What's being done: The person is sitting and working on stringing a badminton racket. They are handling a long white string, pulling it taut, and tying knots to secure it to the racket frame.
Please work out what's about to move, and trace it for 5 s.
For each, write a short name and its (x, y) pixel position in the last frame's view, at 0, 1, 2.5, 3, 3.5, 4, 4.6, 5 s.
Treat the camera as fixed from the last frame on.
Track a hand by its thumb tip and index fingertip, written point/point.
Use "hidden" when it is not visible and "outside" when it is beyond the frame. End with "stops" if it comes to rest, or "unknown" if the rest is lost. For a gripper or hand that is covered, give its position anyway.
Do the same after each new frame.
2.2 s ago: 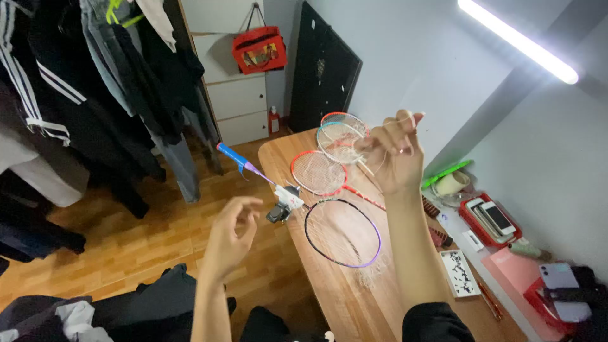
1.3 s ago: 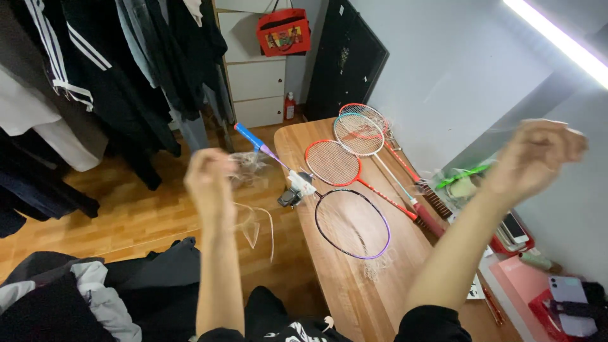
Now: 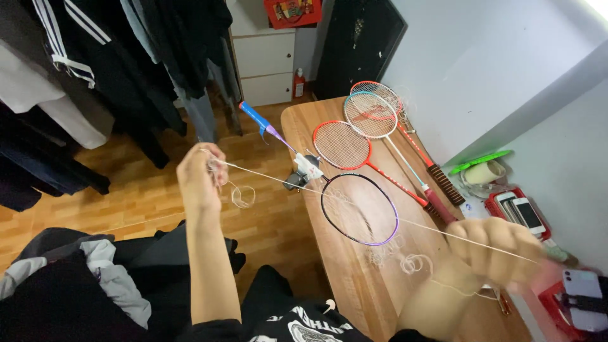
long white racket string: (285, 182) (282, 180) (284, 183) (250, 173) (253, 189) (300, 181) (304, 196) (306, 204)
left hand: (208, 156)/(219, 156) (190, 167)/(195, 163) (239, 145)/(250, 152) (227, 141)/(243, 159) (234, 154)/(250, 173) (286, 222)/(273, 163) (320, 187)/(323, 187) (329, 200)/(331, 187)
right hand: (511, 271)/(515, 282) (607, 207)/(597, 193) outside (341, 260)/(332, 264) (274, 201)/(272, 196) (324, 172)/(322, 183) (348, 169)/(341, 180) (373, 161)/(364, 174)

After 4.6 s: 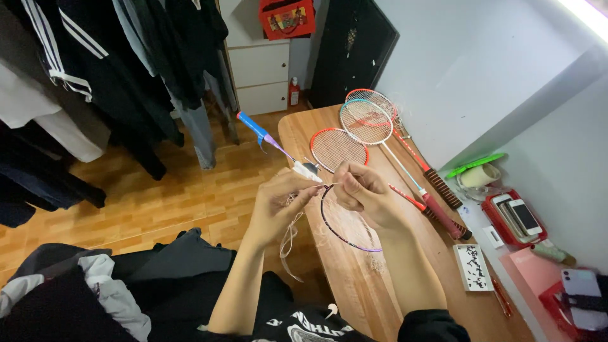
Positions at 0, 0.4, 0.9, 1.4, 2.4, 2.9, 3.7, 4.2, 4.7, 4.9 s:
long white racket string: (302, 199) (304, 207) (305, 210) (306, 221) (304, 226) (305, 218) (301, 225) (310, 232) (320, 231) (316, 237)
left hand: (317, 190)/(320, 190) (326, 203)/(328, 189) (323, 201)/(325, 192) (321, 209)/(324, 205) (322, 208)/(321, 206) (320, 208)/(315, 210) (321, 221)/(317, 219) (325, 221)/(329, 217) (324, 214)/(329, 217) (321, 216)/(328, 217)
right hand: (344, 172)/(338, 183) (368, 163)/(359, 176) (356, 176)/(352, 173) (326, 202)/(327, 200) (326, 207)/(325, 199) (326, 218)/(328, 204) (331, 240)/(344, 229) (341, 211)/(335, 216) (336, 213)/(333, 216) (328, 228)/(330, 219)

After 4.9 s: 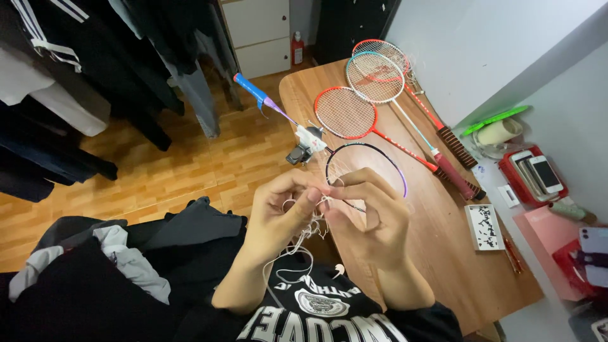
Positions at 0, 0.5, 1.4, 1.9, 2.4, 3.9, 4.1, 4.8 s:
long white racket string: (313, 214) (319, 210) (378, 192) (337, 176) (328, 190) (265, 170) (262, 161) (281, 167)
left hand: (318, 191)/(327, 192) (316, 202)/(326, 204) (269, 239)/(278, 237) (208, 206)/(214, 205) (259, 203)/(256, 188) (181, 180)/(173, 187) (167, 166)/(137, 149) (189, 152)/(158, 133)
right hand: (325, 204)/(328, 195) (347, 199)/(346, 191) (469, 171)/(493, 129) (449, 153)/(450, 131) (354, 171)/(368, 149) (452, 163)/(486, 125) (472, 178)/(515, 127) (545, 170)/(522, 141)

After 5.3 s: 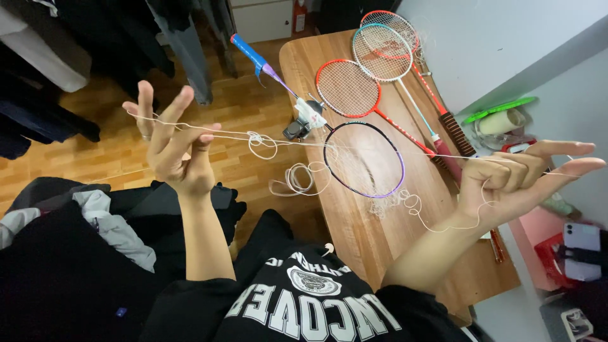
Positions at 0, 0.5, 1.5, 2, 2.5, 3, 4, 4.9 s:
long white racket string: (296, 152) (289, 150) (378, 197) (346, 178) (343, 189) (329, 186) (328, 167) (383, 180)
left hand: (210, 123)/(223, 134) (210, 133)/(206, 132) (377, 183)/(391, 171) (330, 159)/(340, 136) (341, 170)/(350, 160) (232, 132)/(244, 128) (112, 148)/(82, 126) (192, 174)/(196, 174)
right hand: (591, 170)/(585, 150) (579, 163)/(579, 143) (558, 100)/(527, 113) (596, 197)/(566, 121) (352, 178)/(361, 175) (352, 187)/(357, 191) (409, 178)/(419, 174) (406, 145)/(411, 157)

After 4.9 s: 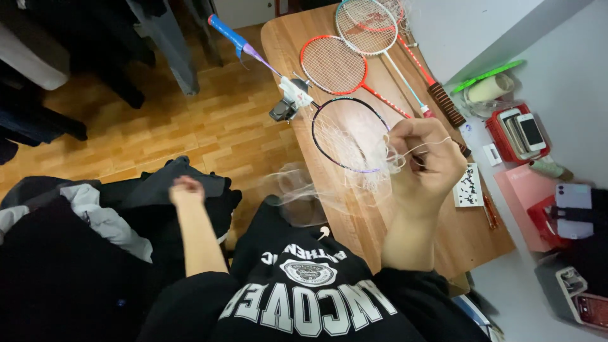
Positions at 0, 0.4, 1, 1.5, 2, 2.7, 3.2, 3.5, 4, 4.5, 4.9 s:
long white racket string: (366, 166) (348, 177) (265, 146) (252, 155) (284, 187) (287, 192) (276, 169) (290, 175) (340, 188) (319, 183) (282, 160)
left hand: (180, 174)/(184, 174) (231, 168)/(249, 144) (260, 140)/(269, 121) (244, 150)/(249, 137) (279, 176)/(278, 171) (279, 196)/(285, 185) (201, 144)/(201, 142) (161, 129)/(174, 121) (290, 196)/(285, 145) (291, 191)/(295, 211) (230, 143)/(248, 144)
right hand: (386, 128)/(393, 140) (362, 148)/(372, 150) (415, 186)/(411, 196) (376, 197)/(379, 197) (303, 185)/(294, 144) (335, 173)/(333, 148) (332, 180)/(331, 175) (340, 183)/(338, 184) (342, 174)/(346, 165) (403, 127)/(394, 133) (368, 158)/(369, 153)

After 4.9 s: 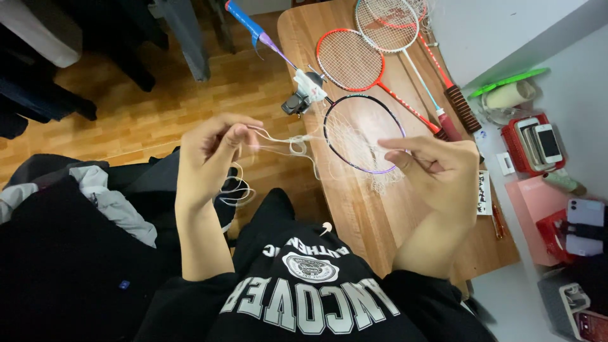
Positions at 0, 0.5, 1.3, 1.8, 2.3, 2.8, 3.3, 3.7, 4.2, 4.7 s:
long white racket string: (296, 147) (303, 187) (361, 143) (345, 125) (331, 146) (360, 173) (363, 171) (341, 183) (362, 171) (358, 171)
left hand: (244, 126)/(261, 128) (267, 178)/(268, 121) (82, 120)/(81, 116) (116, 107)/(124, 107) (279, 152)/(289, 154) (294, 157)/(313, 143) (348, 170)/(352, 165) (331, 175)/(340, 180) (342, 191)/(358, 181) (349, 186)/(347, 183)
right hand: (386, 150)/(387, 145) (436, 167)/(431, 161) (517, 146)/(509, 155) (491, 142)/(473, 143) (409, 137)/(397, 141) (400, 177)/(385, 175) (401, 183)/(396, 180) (356, 186)/(367, 185) (371, 161)/(369, 171) (377, 153)/(377, 167)

